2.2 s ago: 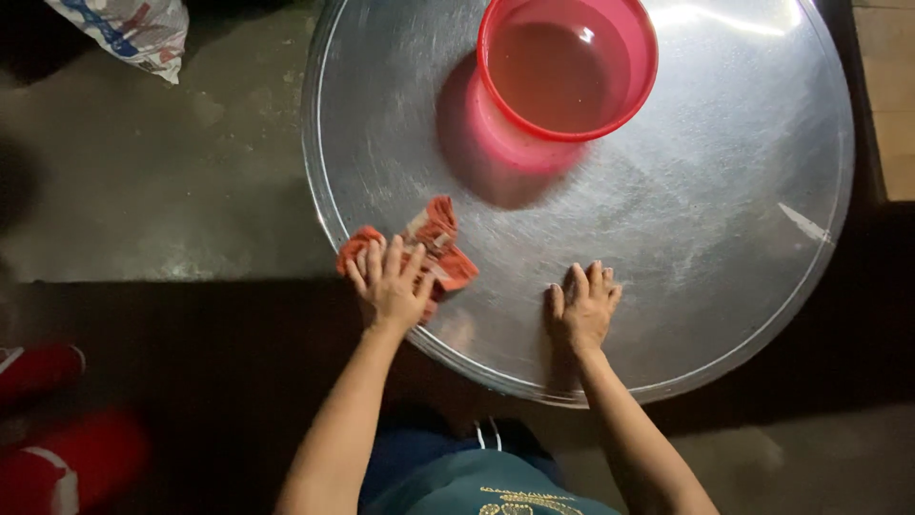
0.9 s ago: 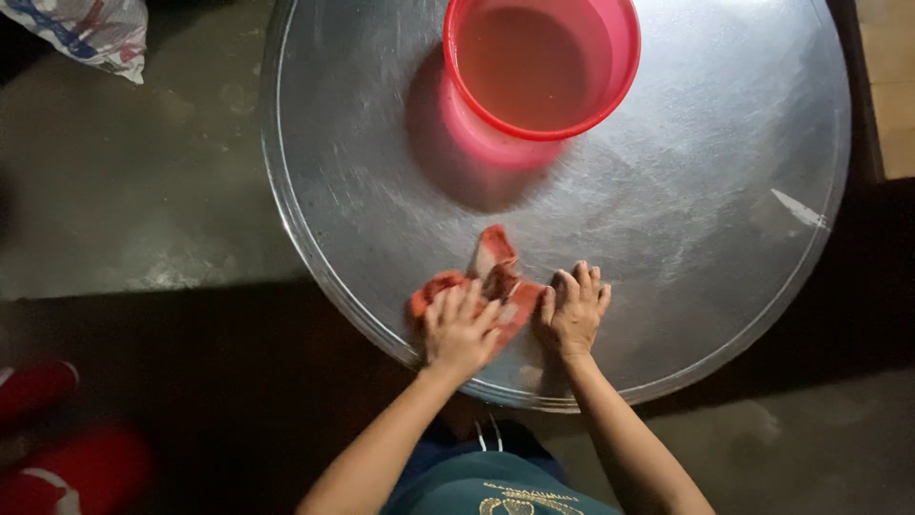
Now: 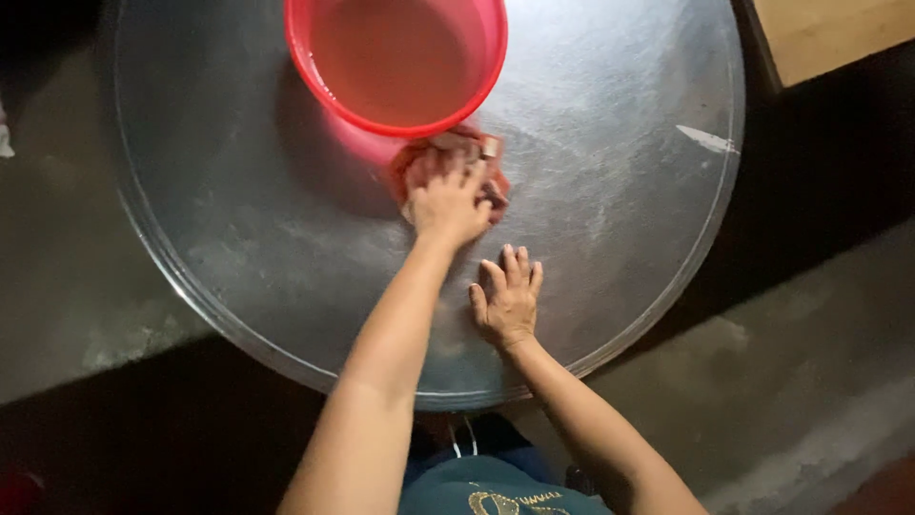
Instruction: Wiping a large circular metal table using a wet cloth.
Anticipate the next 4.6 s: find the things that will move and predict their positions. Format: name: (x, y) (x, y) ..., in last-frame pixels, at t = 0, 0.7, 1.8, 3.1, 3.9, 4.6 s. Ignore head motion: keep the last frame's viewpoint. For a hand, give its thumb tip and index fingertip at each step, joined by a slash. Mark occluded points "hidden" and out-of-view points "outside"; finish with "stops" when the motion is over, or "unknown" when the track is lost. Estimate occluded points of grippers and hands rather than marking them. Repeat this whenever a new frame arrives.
orange and white cloth: (452, 172) (252, 210) (339, 354) (666, 223) (666, 72) (582, 54)
left hand: (486, 202)/(481, 157) (291, 237)/(267, 206) (253, 433)/(238, 407) (531, 217)/(512, 174) (542, 199)/(524, 161) (544, 194)/(527, 156)
right hand: (474, 286)/(488, 262) (477, 284)/(491, 261) (334, 412)/(307, 383) (642, 229)/(662, 214) (635, 75)/(651, 46) (552, 65)/(564, 31)

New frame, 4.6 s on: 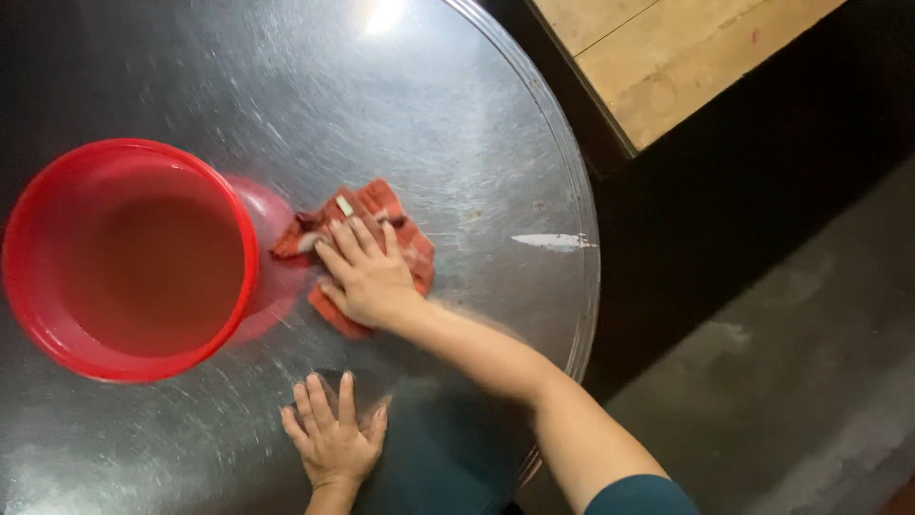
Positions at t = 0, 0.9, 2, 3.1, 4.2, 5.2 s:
orange and white cloth: (359, 255) (502, 61) (554, 363) (525, 360) outside outside
left hand: (382, 408)/(345, 375) (383, 416)/(345, 384) (374, 429)/(334, 394) outside outside outside
right hand: (322, 286)/(322, 243) (485, 23)/outside (570, 339)/(589, 329) (483, 364)/(521, 334) outside outside

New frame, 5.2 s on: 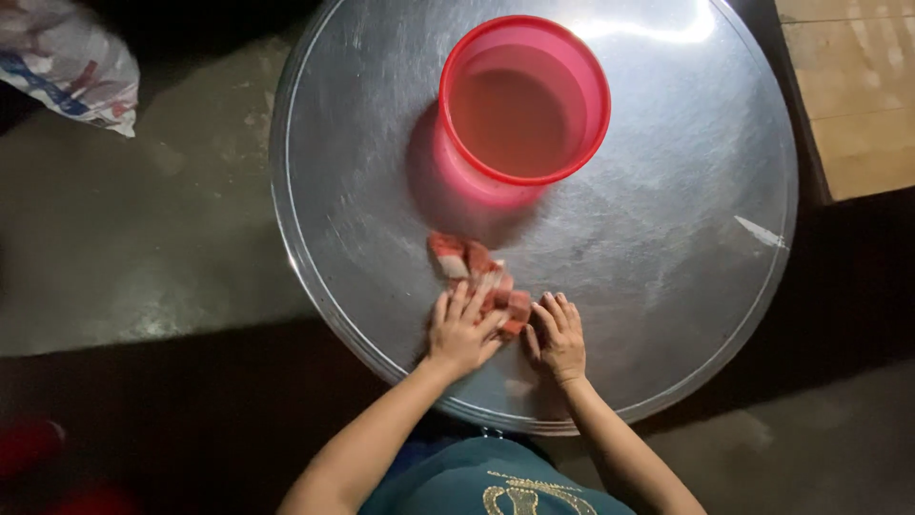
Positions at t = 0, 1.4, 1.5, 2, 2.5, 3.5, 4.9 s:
orange and white cloth: (480, 286) (344, 102) (347, 89) (414, 67) (383, 149) (438, 135) (366, 61)
left hand: (501, 339)/(501, 314) (382, 143)/(357, 104) (385, 132)/(363, 92) (448, 121)/(449, 82) (400, 208)/(402, 173) (438, 189)/(444, 169) (387, 97)/(366, 56)
right hand: (527, 324)/(537, 303) (498, 296)/(511, 275) (464, 272)/(481, 246) (423, 242)/(445, 218) (433, 243)/(452, 218) (430, 237)/(462, 205) (436, 230)/(466, 203)

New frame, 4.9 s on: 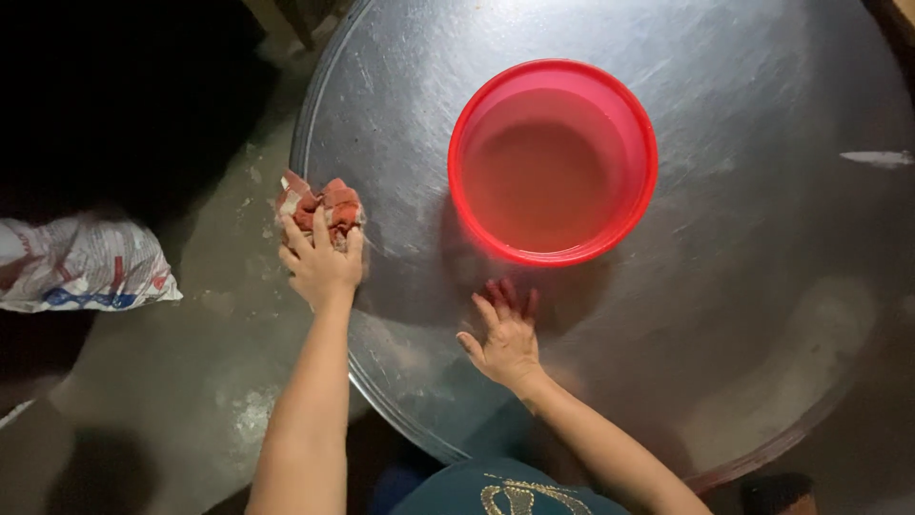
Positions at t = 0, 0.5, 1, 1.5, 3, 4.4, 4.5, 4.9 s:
orange and white cloth: (322, 215) (322, 208) (355, 222) (387, 58) (355, 102) (563, 149) (558, 162) (561, 170)
left hand: (356, 234)/(319, 208) (357, 230)/(320, 205) (404, 265)/(389, 226) (430, 101)/(423, 56) (349, 121)/(343, 83) (507, 123)/(512, 114) (503, 145)/(506, 137) (511, 200)/(525, 160)
right hand: (461, 338)/(477, 296) (465, 335)/(480, 298) (431, 294)/(442, 259) (392, 263)/(407, 228) (414, 262)/(418, 248) (606, 175)/(619, 155) (588, 186)/(601, 164) (513, 212)/(527, 162)

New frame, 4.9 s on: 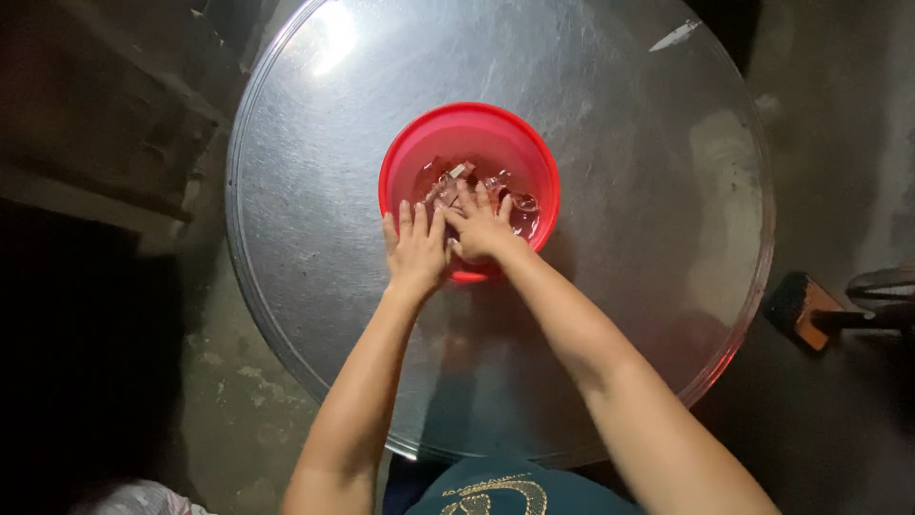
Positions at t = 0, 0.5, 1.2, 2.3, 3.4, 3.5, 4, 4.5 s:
orange and white cloth: (467, 195) (456, 199) (501, 131) (468, 189) (452, 200) (451, 199) (462, 190) (453, 204)
left hand: (445, 243)/(435, 205) (452, 252)/(428, 212) (421, 168)/(426, 135) (426, 170)/(465, 180) (421, 162)/(453, 169) (422, 166)/(454, 170) (417, 151)/(453, 160) (438, 160)/(459, 176)
right hand: (453, 250)/(438, 204) (476, 198)/(469, 186) (548, 69)/(528, 71) (480, 183)/(480, 164) (438, 184)/(459, 188) (439, 184)/(463, 194) (454, 169)/(475, 188) (438, 191)/(457, 196)

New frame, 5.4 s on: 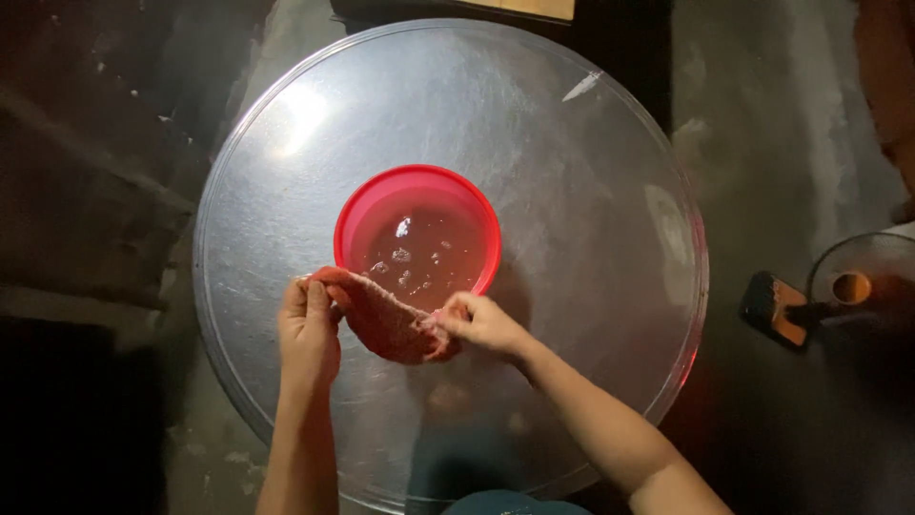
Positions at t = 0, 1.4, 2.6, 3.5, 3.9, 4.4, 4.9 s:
orange and white cloth: (389, 318) (356, 363) (254, 248) (328, 372) (322, 367) (295, 326) (284, 223)
left hand: (317, 284)/(334, 284) (258, 388)/(264, 363) (297, 252)/(270, 230) (395, 402)/(364, 371) (379, 379)/(347, 349) (348, 330)/(317, 302) (330, 234)/(305, 208)
right hand: (442, 318)/(442, 316) (443, 370)/(413, 353) (428, 362)/(424, 337) (429, 357)/(424, 333) (428, 357)/(424, 333) (428, 357)/(426, 328) (351, 302)/(358, 271)

